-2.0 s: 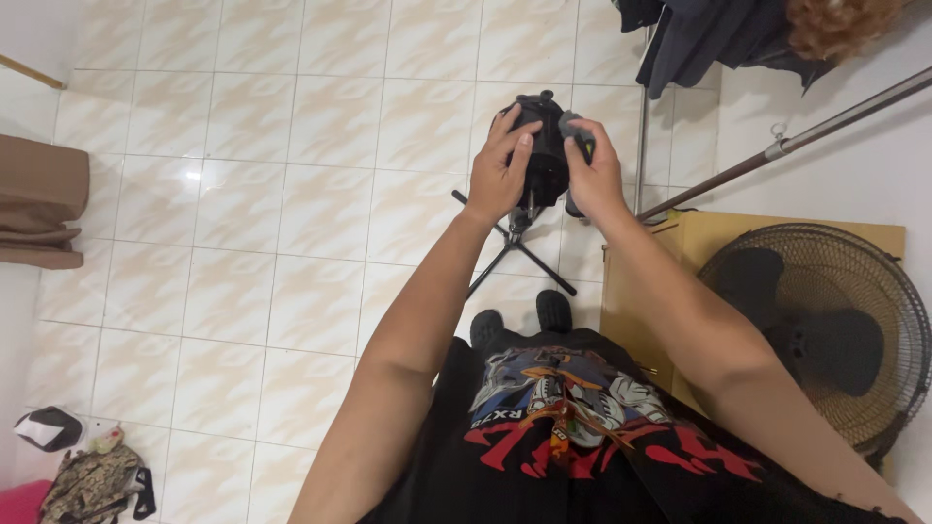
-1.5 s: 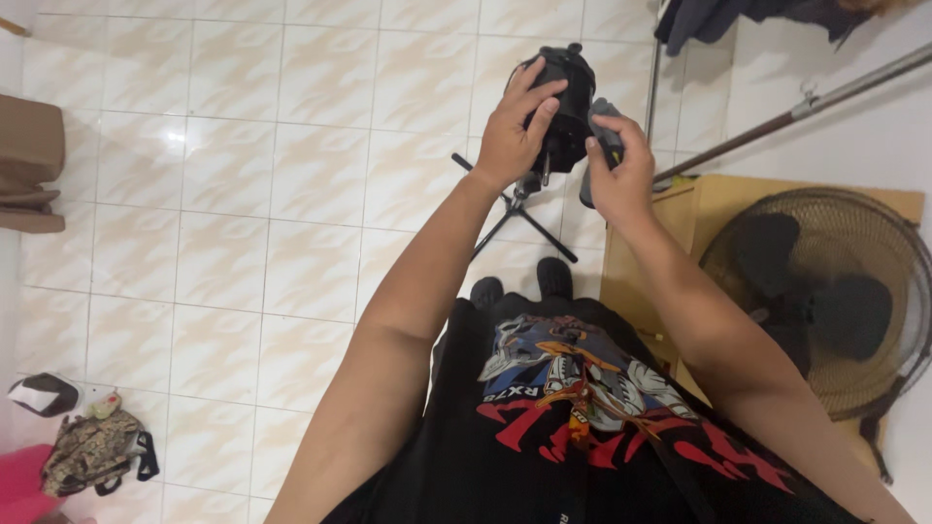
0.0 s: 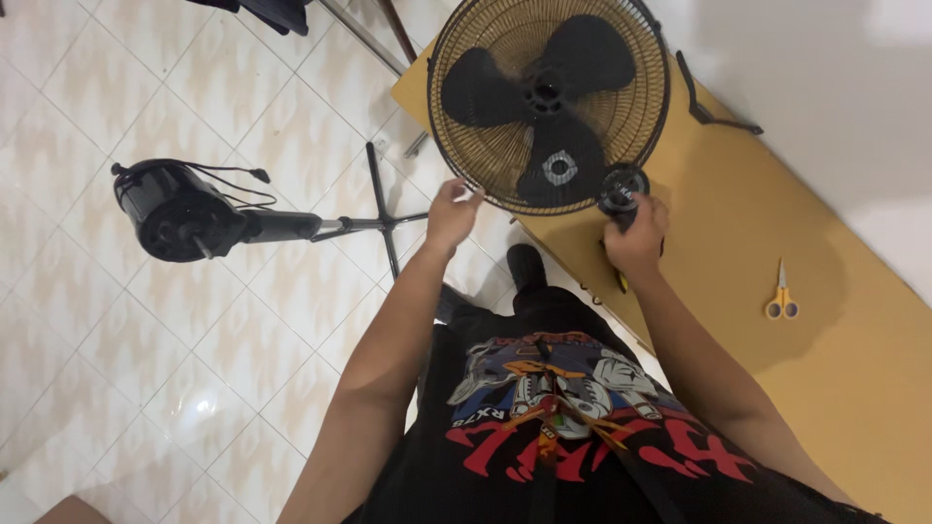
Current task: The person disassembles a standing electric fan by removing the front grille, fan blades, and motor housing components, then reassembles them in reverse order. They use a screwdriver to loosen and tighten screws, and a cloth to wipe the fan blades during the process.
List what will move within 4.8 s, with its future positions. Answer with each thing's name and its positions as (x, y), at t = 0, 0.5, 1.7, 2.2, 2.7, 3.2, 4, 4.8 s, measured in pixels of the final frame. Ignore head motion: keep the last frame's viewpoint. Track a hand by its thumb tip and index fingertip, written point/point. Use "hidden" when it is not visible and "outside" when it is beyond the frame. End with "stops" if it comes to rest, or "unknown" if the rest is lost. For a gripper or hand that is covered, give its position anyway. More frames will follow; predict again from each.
black wire rear fan grille: (548, 93) (548, 93) (384, 159) (265, 265) (339, 314) (378, 244) (237, 234) (207, 234)
left hand: (480, 192)/(459, 180) (479, 154)/(450, 160) (340, 315)/(269, 285) (172, 390)/(202, 383) (122, 439)/(199, 396) (245, 328)/(277, 291) (175, 355)/(160, 328) (151, 350)/(138, 332)
right hand: (615, 223)/(637, 194) (630, 143)/(642, 139) (550, 109)/(535, 107) (401, 133)/(401, 140) (446, 99)/(407, 153) (491, 124)/(448, 97) (352, 109)/(307, 47) (323, 138)/(298, 112)

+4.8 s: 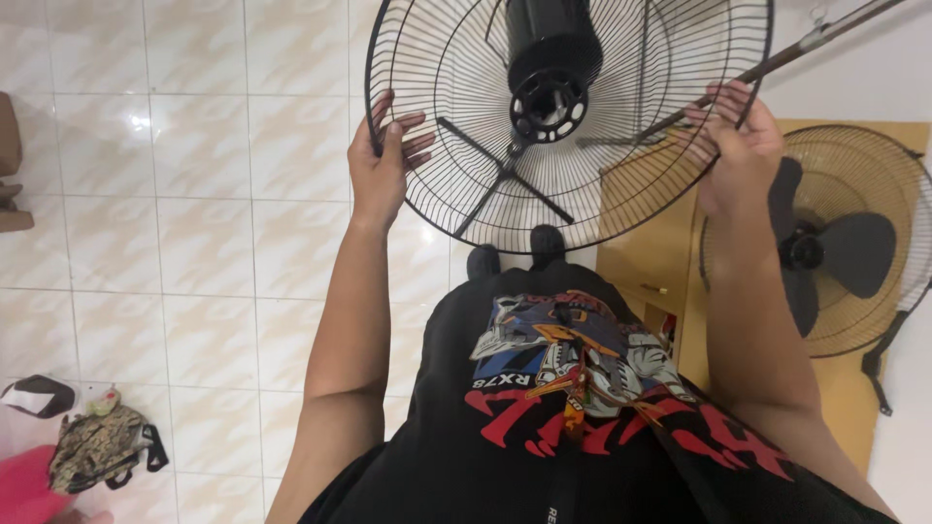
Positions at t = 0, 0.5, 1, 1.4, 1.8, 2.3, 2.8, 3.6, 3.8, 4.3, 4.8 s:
black wire rear fan grille: (559, 90) (565, 67) (566, 52) (568, 48) (568, 38) (561, 31) (563, 32) (556, 25) (555, 31) (562, 28) (561, 23)
left hand: (394, 121)/(389, 92) (398, 107)/(400, 85) (399, 87)/(401, 66) (400, 84)/(400, 64) (398, 73)/(397, 54) (394, 65)/(391, 45) (395, 68)/(393, 48) (537, 61)/(535, 93) (570, 65)/(537, 101) (565, 82)/(541, 91) (558, 75)/(540, 80)
right hand: (717, 121)/(728, 82) (706, 103)/(719, 77) (695, 89)/(716, 66) (692, 83)/(711, 58) (693, 69)/(715, 37) (704, 68)/(752, 27) (568, 34)/(539, 92) (554, 42)/(539, 80) (556, 49)/(539, 88) (557, 42)/(542, 87) (559, 37)/(543, 82)

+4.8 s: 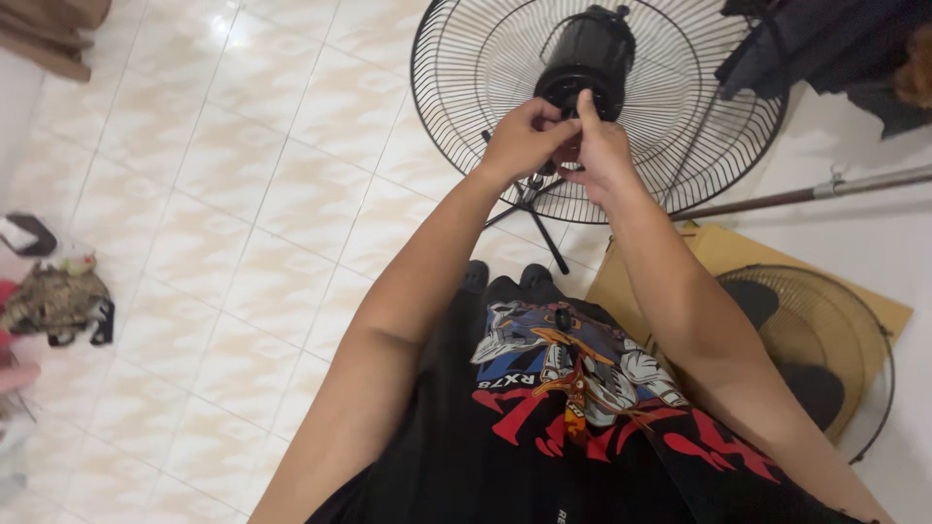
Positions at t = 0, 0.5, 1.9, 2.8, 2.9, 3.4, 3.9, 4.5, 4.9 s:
black wire rear fan grille: (594, 82) (578, 97) (567, 100) stops
light grey plastic lock nut: hidden (706, 417) (732, 390) (342, 330) (324, 352) (335, 423) (347, 417) (383, 367) (443, 282)
left hand: (575, 125)/(560, 124) (560, 116)/(544, 138) (623, 333)/(622, 323) (401, 304)/(360, 284) (382, 318)/(343, 303) (363, 381)/(349, 373) (362, 378)/(361, 363) (394, 329)/(374, 318) (446, 263)/(435, 243)
right hand: (587, 93)/(562, 127) (576, 176)/(557, 183) (686, 372)/(711, 367) (385, 290)/(380, 284) (365, 305)/(359, 300) (365, 372)/(364, 368) (367, 365)/(361, 360) (388, 296)/(399, 312) (454, 235)/(460, 259)

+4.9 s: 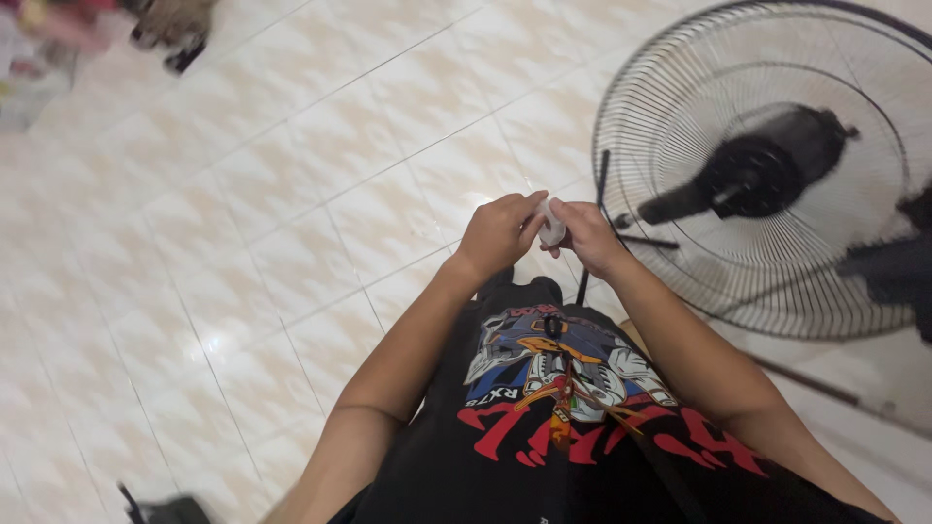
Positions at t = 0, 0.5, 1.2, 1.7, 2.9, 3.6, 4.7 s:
light grey plastic lock nut: (550, 221) (631, 218) (716, 192) (732, 186) stops
left hand: (542, 215)/(548, 191) (638, 243)/(648, 189) (728, 226)/(723, 164) (746, 220)/(727, 167) (741, 203)/(709, 172) (729, 197)/(698, 205) (726, 180)/(694, 222)
right hand: (559, 201)/(544, 224) (648, 212)/(624, 220) (919, 309)/(910, 305) (881, 210)/(890, 194) outside (698, 243)/(704, 231) (713, 227)/(741, 204)

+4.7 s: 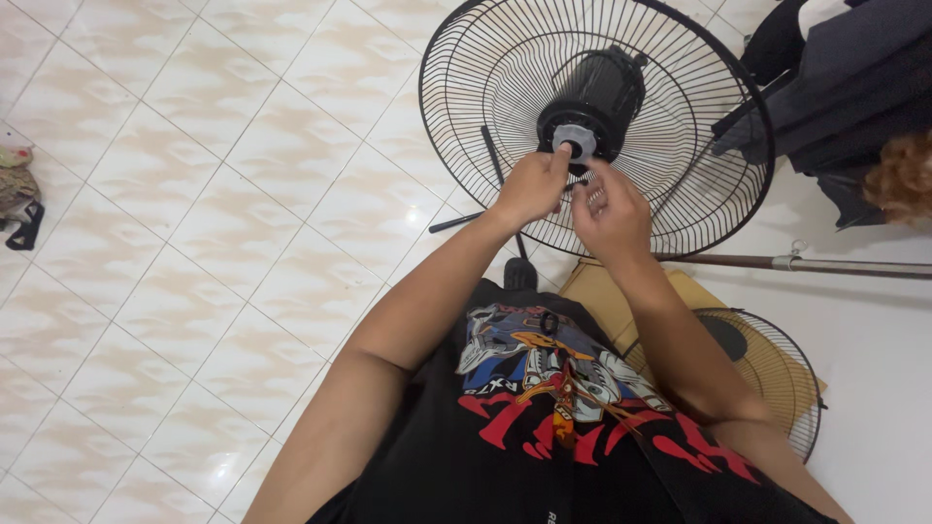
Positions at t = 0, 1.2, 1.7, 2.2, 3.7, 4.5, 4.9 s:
left hand: (566, 144)/(561, 190) (565, 170)/(581, 132) (562, 161)/(577, 130) (583, 171)/(551, 132) (562, 160)/(579, 128) (587, 169)/(550, 133) (587, 171)/(552, 136)
right hand: (576, 191)/(587, 161) (573, 194)/(592, 152) (576, 186)/(584, 156) (582, 172)/(583, 134) (578, 189)/(582, 153) (590, 169)/(583, 132) (595, 165)/(585, 136)

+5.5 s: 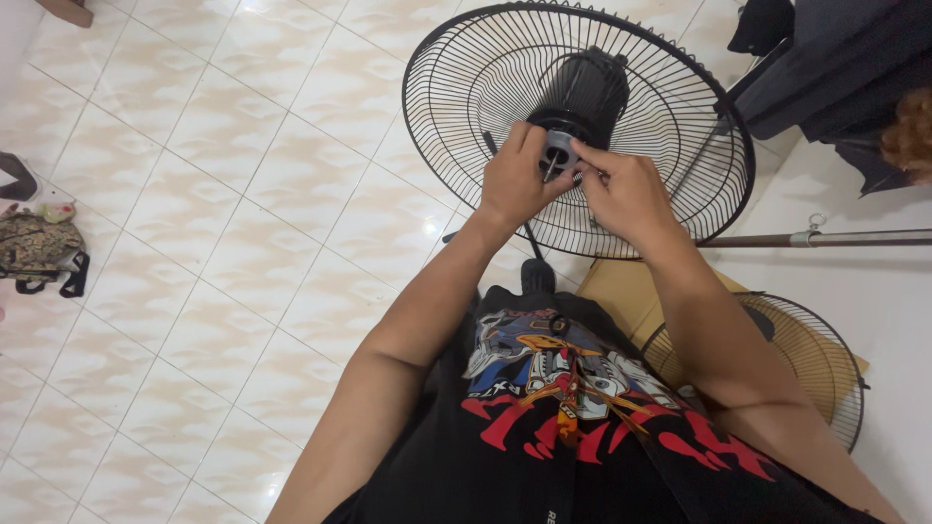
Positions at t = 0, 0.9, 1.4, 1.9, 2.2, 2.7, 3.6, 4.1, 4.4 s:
left hand: (572, 178)/(543, 144) (556, 170)/(558, 135) (553, 165)/(560, 145) (557, 169)/(568, 146) (559, 174)/(570, 160) (549, 165)/(571, 145) (574, 171)/(543, 132) (561, 165)/(555, 128) (565, 164)/(559, 126)
right hand: (585, 168)/(574, 141) (585, 178)/(578, 149) (579, 197)/(577, 157) (567, 209)/(574, 159) (559, 214)/(570, 164) (558, 216)/(572, 161) (566, 187)/(576, 142) (565, 178)/(582, 144) (564, 178)/(586, 145)

